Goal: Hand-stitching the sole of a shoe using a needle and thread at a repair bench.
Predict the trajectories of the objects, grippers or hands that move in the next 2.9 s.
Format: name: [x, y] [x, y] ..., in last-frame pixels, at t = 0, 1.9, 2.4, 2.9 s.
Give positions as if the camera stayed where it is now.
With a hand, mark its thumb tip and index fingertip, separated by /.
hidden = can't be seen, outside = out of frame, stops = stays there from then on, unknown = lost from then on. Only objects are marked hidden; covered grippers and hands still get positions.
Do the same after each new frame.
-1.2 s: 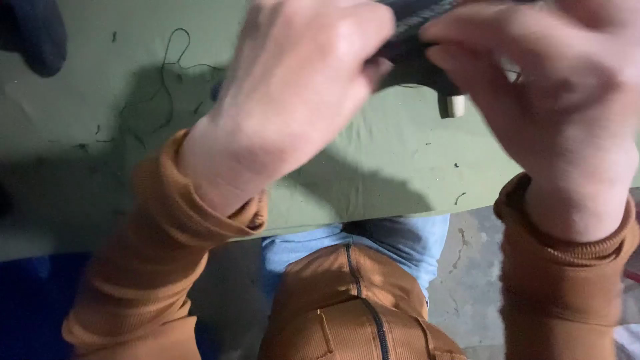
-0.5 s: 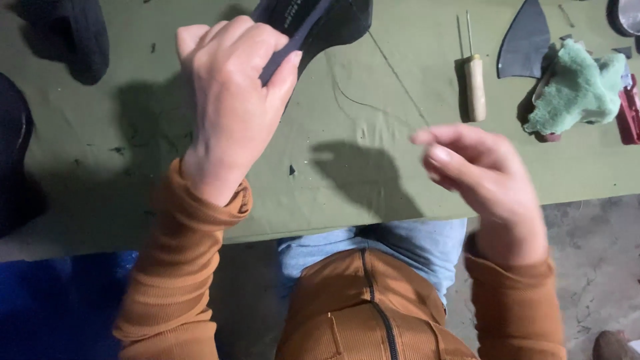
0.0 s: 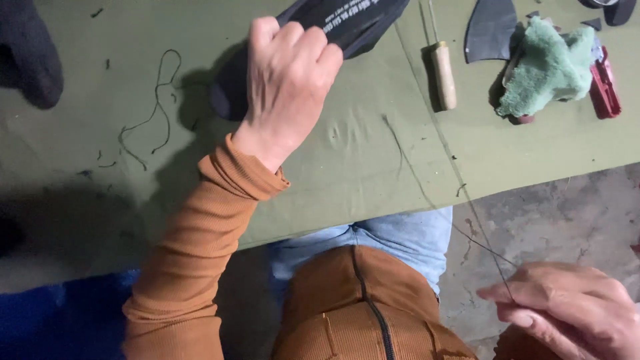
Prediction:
dark navy slip-on shoe: [315, 25] hidden hidden [268, 44]
wooden-handled awl: [442, 62] [442, 38] [419, 24] [408, 13]
long dark stitching thread: [475, 220] [415, 130] stops
right hand: [504, 318]/[486, 290] [440, 43]/[440, 27] [422, 36]/[414, 8] [408, 28]/[409, 2]

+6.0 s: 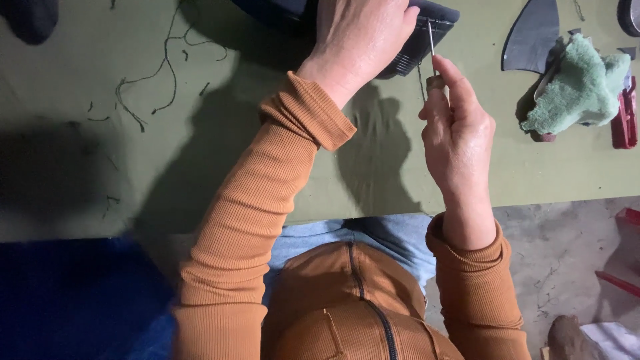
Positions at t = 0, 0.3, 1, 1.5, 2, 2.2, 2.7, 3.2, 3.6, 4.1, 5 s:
dark navy slip-on shoe: hidden hidden [309, 28] [313, 30] [328, 38] [331, 43] [334, 45] [339, 38] [345, 35] [348, 29] [353, 32]
wooden-handled awl: [436, 83] [438, 67] [421, 93] [418, 101] [423, 110] [415, 111] [429, 118] [433, 115] [435, 106] stops
right hand: [440, 93]/[434, 62] [441, 82]/[436, 55] [420, 105]/[428, 77] [418, 112]/[423, 86] [428, 111]/[418, 88] [412, 123]/[423, 97] [432, 129]/[428, 101] [435, 118]/[431, 101] [437, 122]/[435, 103] [428, 114]/[434, 93] [447, 109]/[439, 87]

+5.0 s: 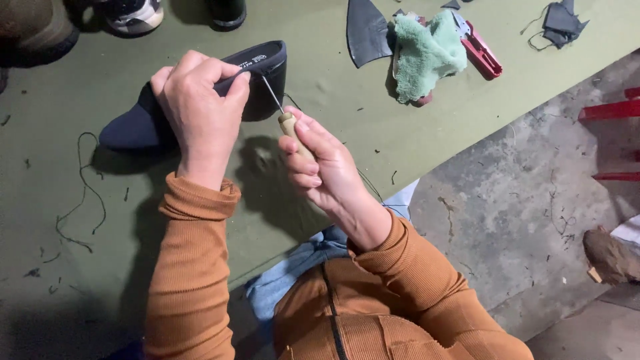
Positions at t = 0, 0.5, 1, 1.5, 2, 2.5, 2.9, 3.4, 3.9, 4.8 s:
dark navy slip-on shoe: [195, 105] [193, 108] [191, 106] [189, 108] [191, 107] [192, 107] [195, 101] [174, 125] [199, 108] [196, 108]
wooden-handled awl: [289, 125] [295, 118] [293, 126] [297, 123] [290, 132] [292, 132] [288, 120] [276, 122] [281, 138] [294, 123]
left hand: [241, 75]/[238, 84] [240, 82]/[235, 87] [238, 79]/[231, 85] [238, 78]/[234, 89] [244, 79]/[240, 81] [244, 77]/[243, 74] [245, 67]/[244, 65] [215, 88]/[214, 86] [246, 78]/[247, 75] [242, 78]/[244, 73]
right hand: [300, 126]/[289, 112] [302, 130]/[293, 112] [299, 136]/[287, 117] [294, 124]/[295, 109] [291, 136]/[287, 121] [294, 144]/[295, 117] [287, 127]/[294, 102] [286, 137]/[278, 114] [274, 148]/[285, 134] [302, 134]/[297, 114]

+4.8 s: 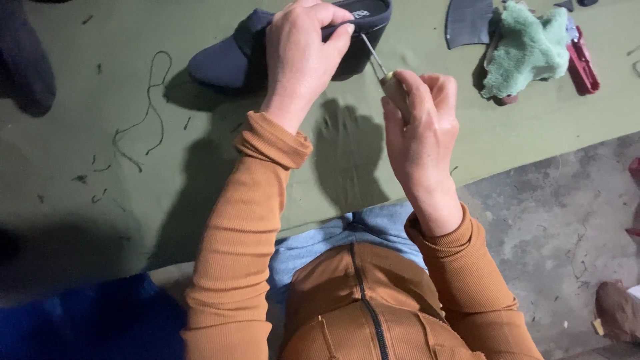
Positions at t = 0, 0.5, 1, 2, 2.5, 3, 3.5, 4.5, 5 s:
wooden-handled awl: [391, 85] [392, 86] [385, 93] [379, 101] [374, 104] [385, 102] [376, 91] [375, 88] [374, 94]
left hand: [346, 26]/[350, 21] [349, 25]/[352, 21] [348, 23]/[351, 18] [348, 29]/[352, 25] [347, 29]/[351, 23] [350, 31]/[352, 25] [348, 25]/[353, 19] [349, 15]/[352, 21] [341, 4]/[340, 3]
right hand: [393, 100]/[400, 75] [399, 88]/[402, 71] [385, 96]/[382, 90] [372, 116]/[369, 97] [375, 109]/[360, 101] [396, 98]/[367, 103] [371, 97]/[380, 84] [377, 87]/[373, 84] [376, 99]/[369, 94]

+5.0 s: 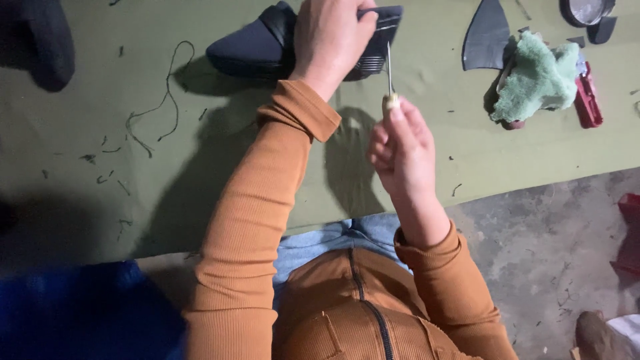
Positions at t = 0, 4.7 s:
dark navy slip-on shoe: [303, 42] [335, 39]
wooden-handled awl: [391, 104] [402, 79]
right hand: [393, 109]/[386, 104] [404, 88]/[398, 71]

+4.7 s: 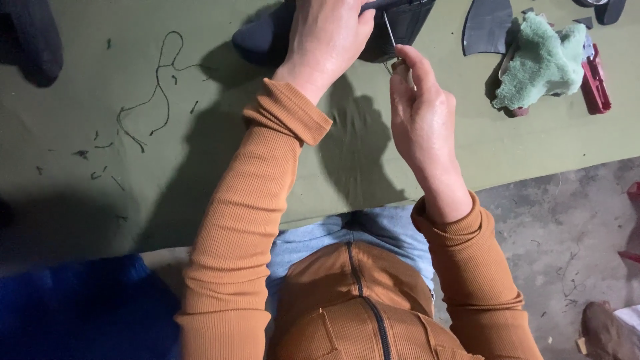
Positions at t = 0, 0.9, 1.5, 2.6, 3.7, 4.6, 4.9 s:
dark navy slip-on shoe: [330, 25] [347, 51] [354, 63] [345, 52] [351, 24] [343, 22] [319, 27]
wooden-handled awl: [399, 65] [467, 130] [474, 78] [500, 53] [502, 58] [491, 77] [491, 77]
green cloth: [540, 61] [540, 61] [540, 61] [540, 61] [540, 61] [601, 44] [359, 23]
left hand: [366, 8]/[362, 9] [347, 63]/[361, 75] [326, 88]/[341, 80] [312, 66]/[318, 67] [322, 37]/[328, 49] [338, 51]/[348, 57] [315, 52]/[323, 45]
right hand: [401, 75]/[395, 57] [462, 138]/[462, 109] [477, 99]/[467, 67] [470, 90]/[479, 64] [488, 99]/[500, 73] outside [397, 8]/[377, 20]

